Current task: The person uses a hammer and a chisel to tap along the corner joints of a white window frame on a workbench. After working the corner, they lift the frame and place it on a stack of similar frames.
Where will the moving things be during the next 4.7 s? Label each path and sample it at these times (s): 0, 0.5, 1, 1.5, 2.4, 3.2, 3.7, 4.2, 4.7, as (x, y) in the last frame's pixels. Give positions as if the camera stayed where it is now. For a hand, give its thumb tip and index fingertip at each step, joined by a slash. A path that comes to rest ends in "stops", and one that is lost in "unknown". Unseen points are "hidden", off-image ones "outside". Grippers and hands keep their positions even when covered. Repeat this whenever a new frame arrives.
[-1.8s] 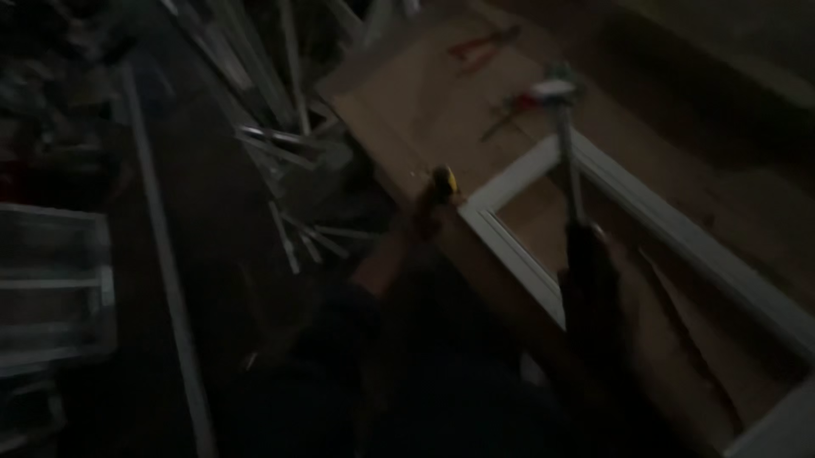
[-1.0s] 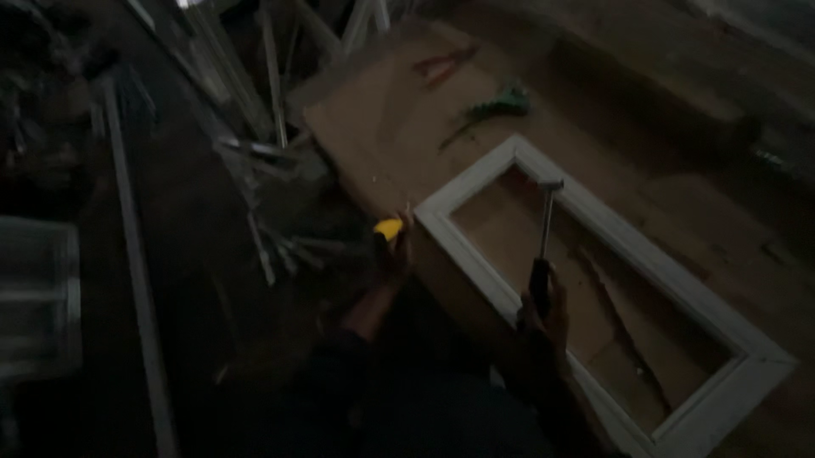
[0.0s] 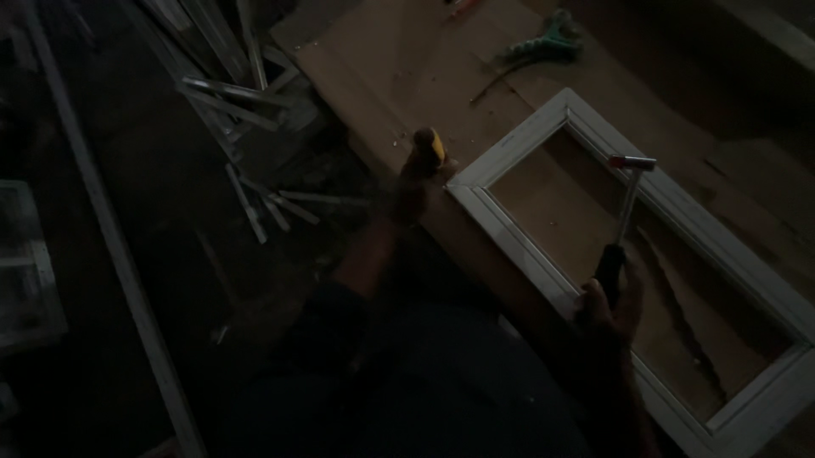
small hammer with red tip and black grip: (616, 242) (615, 244) (626, 182) (534, 207) (608, 321) (633, 262) (632, 289) (611, 283) (580, 288)
chisel with yellow and black handle: (429, 154) (442, 157) (447, 156) (445, 154) (416, 183) (364, 162) (434, 225) (461, 208) (427, 196)
white window frame: (641, 271) (641, 271) (641, 271) (641, 271) (641, 271) (641, 271) (641, 271) (641, 271) (588, 281)
left hand: (441, 164)/(442, 139) (462, 170)/(452, 140) (465, 171)/(454, 141) (467, 166)/(456, 149) (418, 191)/(407, 173) (381, 173)/(377, 161) (429, 232)/(448, 218) (449, 215)/(461, 206) (427, 204)/(427, 198)
right hand: (587, 281)/(619, 259) (586, 284)/(620, 258) (624, 270)/(632, 235) (583, 277)/(575, 240) (576, 361)/(616, 339) (571, 280)/(618, 284) (581, 298)/(611, 302) (557, 288)/(576, 296) (528, 308)/(558, 306)

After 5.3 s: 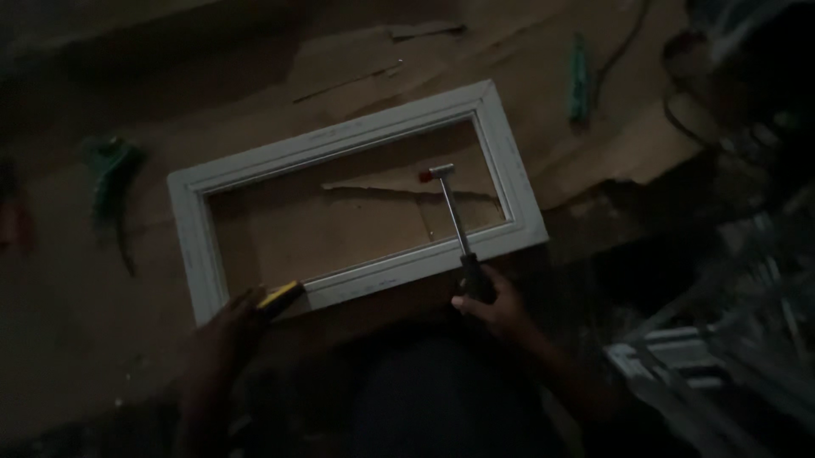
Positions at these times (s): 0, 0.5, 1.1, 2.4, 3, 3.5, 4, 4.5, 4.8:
small hammer with red tip and black grip: (463, 244) (493, 192) (454, 126) (468, 245) (446, 272) (465, 267) (464, 243) (472, 252) (479, 260)
chisel with yellow and black handle: (257, 313) (276, 393) (374, 313) (334, 251) (327, 258) (325, 258) (321, 248) (327, 246) (321, 256)
white window frame: (357, 211) (382, 235) (314, 207) (291, 221) stops
left hand: (255, 321)/(257, 292) (278, 395)/(283, 357) (387, 304)/(380, 288) (347, 252)/(336, 235) (338, 257)/(329, 247) (337, 261)/(324, 251) (328, 252)/(321, 243) (329, 252)/(328, 242) (328, 259)/(323, 249)
right hand: (453, 301)/(462, 286) (481, 251)/(486, 235) (444, 177)/(448, 170) (468, 297)/(468, 284) (457, 309)/(457, 311) (453, 318)/(457, 328) (448, 278)/(451, 273) (448, 292)/(448, 293) (456, 298)/(453, 302)

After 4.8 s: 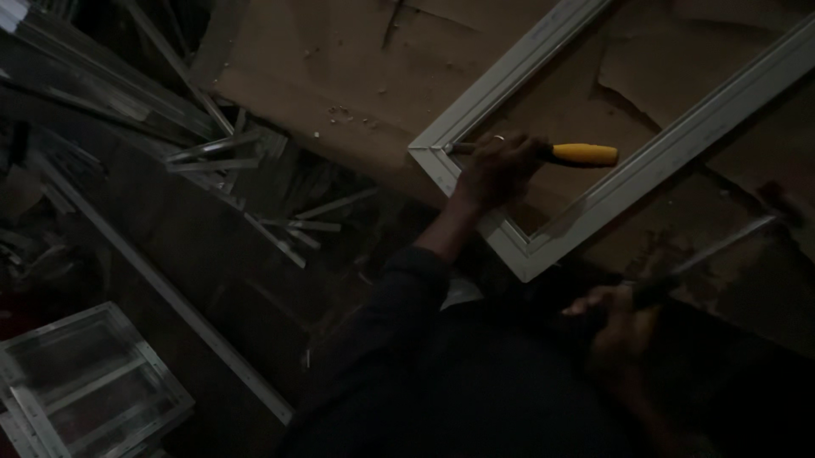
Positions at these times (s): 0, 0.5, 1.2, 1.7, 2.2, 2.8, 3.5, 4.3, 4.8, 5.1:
small hammer with red tip and black grip: (675, 274) (651, 252) (649, 257) (655, 261) (648, 260) (651, 258) (660, 256) (658, 254) (658, 245) (661, 243)
chisel with yellow and black handle: (532, 151) (529, 153) (531, 152) (538, 164) (529, 158) (529, 160) (538, 163) (532, 160) (526, 172) (530, 167)
left hand: (535, 160)/(540, 147) (537, 162)/(541, 148) (536, 159)/(547, 148) (542, 170)/(551, 153) (536, 167)/(543, 151) (533, 168)/(538, 157) (549, 181)/(543, 152) (552, 176)/(539, 153) (542, 172)/(524, 165) (547, 173)/(530, 160)
right hand: (616, 283)/(605, 285) (615, 285)/(608, 283) (608, 291)/(606, 290) (618, 292)/(609, 300) (612, 294)/(607, 296) (614, 292)/(608, 294) (623, 290)/(622, 288) (618, 289)/(616, 289) (621, 283)/(620, 278) (625, 283)/(628, 272)

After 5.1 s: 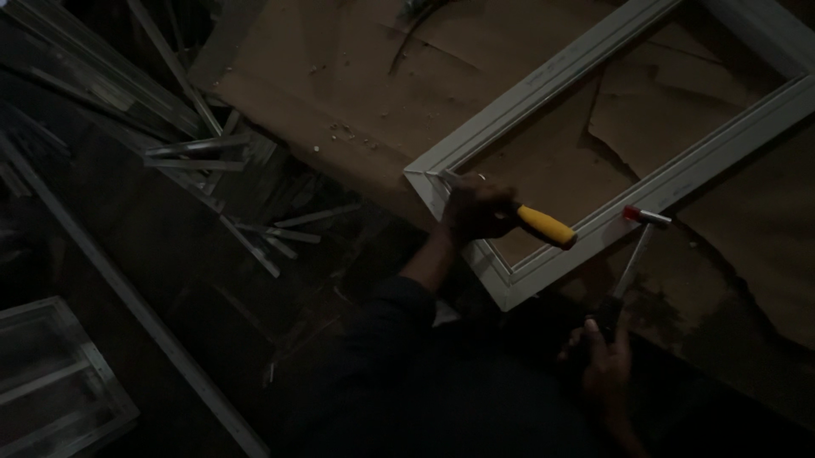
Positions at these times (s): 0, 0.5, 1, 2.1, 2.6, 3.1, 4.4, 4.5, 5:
small hammer with red tip and black grip: (621, 290) (615, 270) (615, 272) (611, 277) (618, 284) (605, 279) (597, 284) (633, 303) (581, 292)
chisel with yellow and black handle: (508, 207) (522, 199) (521, 195) (517, 186) (515, 188) (510, 189) (503, 194) stops
left hand: (524, 215)/(509, 201) (532, 211)/(524, 193) (534, 209)/(526, 190) (539, 206)/(525, 179) (535, 200)/(518, 181) (534, 202)/(516, 183) (519, 203)/(505, 189) stops
right hand: (587, 325)/(590, 314) (577, 313)/(582, 312) (580, 310)/(582, 313) (584, 314)/(582, 313) (592, 317)/(582, 318) (587, 315)/(576, 319) (573, 321)/(564, 321) (588, 319)/(579, 317) (562, 326)/(554, 336)

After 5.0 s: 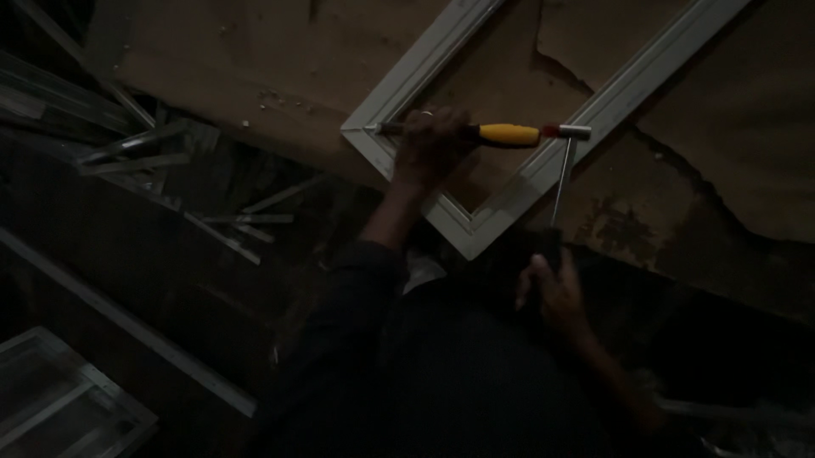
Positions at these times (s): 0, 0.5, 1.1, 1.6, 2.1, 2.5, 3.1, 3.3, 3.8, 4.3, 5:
small hammer with red tip and black grip: (556, 219) (602, 231) (572, 224) (624, 229) (559, 220) (541, 219) (633, 225) (554, 217) (598, 217) (553, 224) (556, 217)
left hand: (474, 142)/(460, 128) (474, 138)/(459, 125) (469, 133)/(457, 129) (485, 155)/(468, 120) (483, 142)/(482, 118) (481, 140)/(479, 121) (481, 146)/(477, 127) (481, 142)/(478, 123) stops
right hand: (542, 257)/(536, 268) (554, 254)/(545, 262) (552, 258)/(544, 260) (576, 246)/(566, 260) (543, 259)/(537, 264) (529, 260)/(526, 271) (584, 241)/(573, 250) (536, 255)/(532, 260) (557, 249)/(550, 251) (535, 261)/(534, 260) (537, 251)/(536, 261)

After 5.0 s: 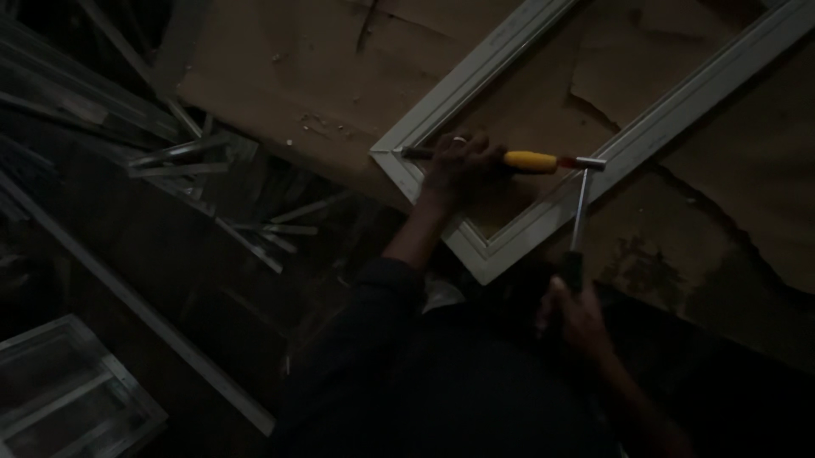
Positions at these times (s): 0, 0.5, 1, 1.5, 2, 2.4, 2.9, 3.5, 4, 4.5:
small hammer with red tip and black grip: (577, 246) (629, 248) (580, 244) (606, 239) (547, 243) (611, 236) (586, 244) (591, 251) (630, 245) (631, 247)
chisel with yellow and black handle: (480, 158) (480, 159) (478, 159) (475, 158) (474, 158) (478, 159) (478, 160) (474, 158) (491, 212) (437, 225)
left hand: (504, 169)/(502, 147) (502, 170)/(503, 149) (497, 168)/(501, 146) (494, 162)/(495, 148) (496, 170)/(494, 145) (501, 172)/(498, 142) (507, 176)/(500, 147) (507, 175)/(496, 149) (500, 214)/(506, 195) (453, 233)/(469, 214)
right hand: (556, 278)/(554, 288) (578, 272)/(570, 284) (561, 281)/(559, 289) (564, 276)/(558, 289) (548, 283)/(546, 290) (582, 270)/(574, 283) (568, 281)/(566, 293) (559, 287)/(551, 298) (579, 280)/(591, 280) (585, 287)/(596, 284)

